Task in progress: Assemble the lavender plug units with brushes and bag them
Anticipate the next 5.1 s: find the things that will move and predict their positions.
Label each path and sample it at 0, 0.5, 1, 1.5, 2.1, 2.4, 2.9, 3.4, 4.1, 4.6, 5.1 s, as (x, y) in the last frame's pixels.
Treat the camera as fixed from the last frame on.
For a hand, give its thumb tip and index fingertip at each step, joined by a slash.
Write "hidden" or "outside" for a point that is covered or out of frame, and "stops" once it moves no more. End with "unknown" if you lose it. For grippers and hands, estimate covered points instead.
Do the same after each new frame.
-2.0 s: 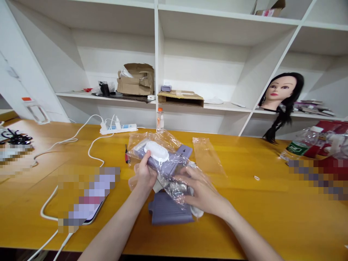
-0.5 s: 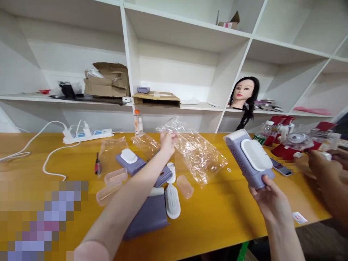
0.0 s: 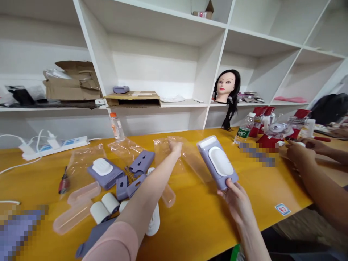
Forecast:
lavender plug unit body: (217, 164) (203, 165) (127, 172) (117, 178) (134, 178) (135, 166) (134, 170) (103, 182) (107, 190) (104, 195) (100, 196)
white oval brush head: (221, 161) (204, 162) (124, 169) (112, 177) (130, 177) (132, 162) (132, 165) (105, 173) (108, 181) (102, 193) (95, 195)
translucent oblong cap: (207, 141) (188, 143) (92, 148) (70, 173) (21, 184) (44, 224) (59, 238) (42, 245) stops
white cylindrical roller: (208, 143) (190, 145) (108, 146) (105, 160) (102, 175) (107, 155) (107, 159) (82, 153) (94, 156) (78, 172) (78, 167)
right hand: (226, 178)/(224, 176) (212, 178)/(210, 175) (135, 187)/(139, 178) (125, 183)/(132, 179) (142, 180)/(145, 177) (143, 171)/(146, 170) (145, 173)/(147, 175) (109, 197)/(117, 196) (108, 215)/(114, 209) unknown

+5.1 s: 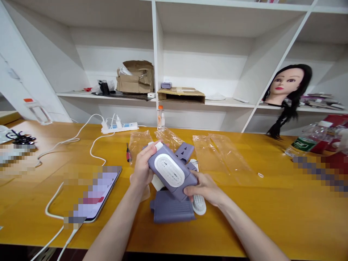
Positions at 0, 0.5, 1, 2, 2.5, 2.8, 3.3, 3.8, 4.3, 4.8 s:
lavender plug unit body: (172, 173) (169, 179) (178, 165) (176, 220) (175, 217) (161, 195) (145, 169) (125, 158) (136, 159) (143, 161)
white oval brush head: (169, 170) (164, 180) (179, 159) (181, 217) (181, 220) (161, 191) (139, 160) (113, 152) (128, 154) (136, 154)
white cylindrical roller: (158, 146) (160, 151) (175, 136) (202, 186) (202, 190) (204, 172) (217, 178) hidden hidden hidden
right hand: (184, 193)/(182, 182) (173, 207)/(174, 191) (177, 186)/(180, 184) (194, 178)/(192, 185) (195, 178)/(196, 188) (206, 157)/(202, 167) (209, 167)/(215, 176) (158, 159)/(159, 160) (160, 159)/(158, 161) (162, 168)/(161, 166)

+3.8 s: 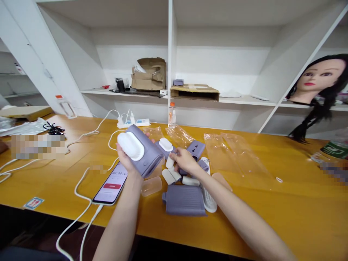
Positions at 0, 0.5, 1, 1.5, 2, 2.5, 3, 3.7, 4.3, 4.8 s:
lavender plug unit body: (141, 152) (151, 154) (157, 156) (180, 171) (184, 164) (207, 164) (195, 169) (194, 172) (195, 174) (194, 178)
white oval brush head: (130, 146) (143, 148) (150, 149) (180, 163) (187, 159) (222, 164) (205, 165) (196, 168) (195, 169) (195, 173)
left hand: (117, 141)/(138, 129) (130, 141)/(150, 132) (137, 142)/(157, 135) (172, 149)/(182, 152) (174, 153)/(173, 145) (187, 183)/(190, 145) (192, 164)/(189, 151) (187, 169)/(185, 154) (189, 171)/(188, 156) (186, 169)/(187, 160)
right hand: (170, 155)/(171, 157) (172, 155)/(170, 157) (174, 164)/(172, 162) (192, 163)/(185, 154) (184, 192)/(198, 153) (206, 192)/(199, 170) (203, 187)/(198, 154) (205, 189)/(199, 155) (203, 195)/(200, 156) (200, 196)/(198, 158)

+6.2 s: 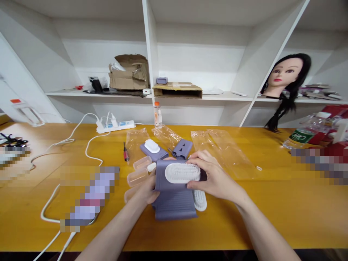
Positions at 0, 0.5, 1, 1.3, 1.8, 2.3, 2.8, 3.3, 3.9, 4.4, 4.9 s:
lavender plug unit body: (178, 176) (180, 175) (162, 164) (155, 157) (158, 168) (160, 168) (158, 164) (156, 164) (160, 165) (168, 172) (173, 171)
white oval brush head: (183, 173) (183, 172) (170, 159) (166, 151) (160, 163) (162, 164) (193, 152) (228, 192) (222, 204) (231, 204) (231, 204)
left hand: (172, 172)/(175, 161) (164, 167)/(172, 160) (129, 156)/(162, 147) (133, 156)/(159, 146) (148, 151)/(163, 151) (152, 151)/(166, 150) (145, 151)/(160, 151) (143, 152)/(159, 148) (147, 152)/(164, 151) (152, 160)/(174, 161) (156, 160)/(178, 159)
right hand: (188, 185)/(184, 166) (189, 180)/(186, 167) (171, 161)/(177, 158) (166, 153)/(173, 153) (162, 159)/(166, 154) (166, 158)/(167, 152) (193, 146)/(193, 146) (222, 189)/(218, 186) (219, 197)/(217, 187) (179, 192)/(175, 182) (180, 197)/(181, 186)

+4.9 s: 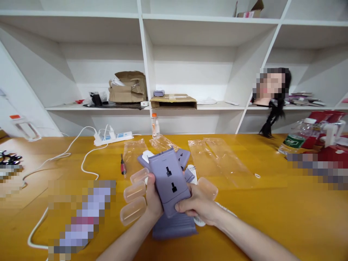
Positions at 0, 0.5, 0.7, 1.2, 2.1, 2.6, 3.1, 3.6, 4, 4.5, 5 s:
lavender plug unit body: (170, 182) (169, 181) (170, 177) (171, 177) (164, 169) (172, 166) (176, 170) (175, 168) (173, 170) (169, 174) (166, 175)
left hand: (152, 172)/(174, 170) (150, 175)/(173, 169) (170, 182)/(175, 165) (173, 175)/(174, 165) (179, 174)/(177, 169) (170, 174)/(168, 160) (173, 176)/(169, 160) (173, 178)/(167, 164) (171, 175)/(169, 169) (170, 172)/(168, 171) (165, 167)/(166, 169)
right hand: (177, 210)/(178, 198) (176, 214)/(173, 196) (178, 209)/(177, 196) (175, 210)/(172, 197) (181, 188)/(179, 179) (182, 186)/(181, 173) (179, 191)/(181, 185) (177, 193)/(176, 183) (176, 195)/(174, 183) (170, 203)/(170, 187) (171, 204)/(171, 189)

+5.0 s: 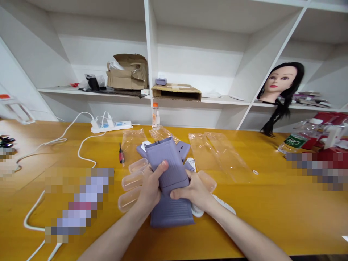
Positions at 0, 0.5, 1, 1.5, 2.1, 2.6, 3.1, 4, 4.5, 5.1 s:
lavender plug unit body: (167, 167) (169, 165) (180, 151) (187, 163) (188, 163) (194, 162) (193, 162) (193, 167) (195, 164) (175, 151)
left hand: (167, 159)/(168, 161) (169, 158)/(167, 154) (180, 168)/(179, 160) (190, 187)/(188, 172) (190, 187)/(187, 175) (182, 174)/(177, 168) (179, 175)/(177, 166) (172, 173)/(175, 161) (176, 174)/(177, 162) (175, 168)/(169, 162)
right hand: (171, 196)/(171, 181) (170, 191)/(172, 178) (183, 166)/(180, 171) (191, 162)/(186, 154) (194, 164)/(190, 154) (186, 165)/(196, 149) (185, 162)/(194, 150) (179, 171)/(189, 153) (181, 172)/(193, 150) (179, 165)/(189, 147)

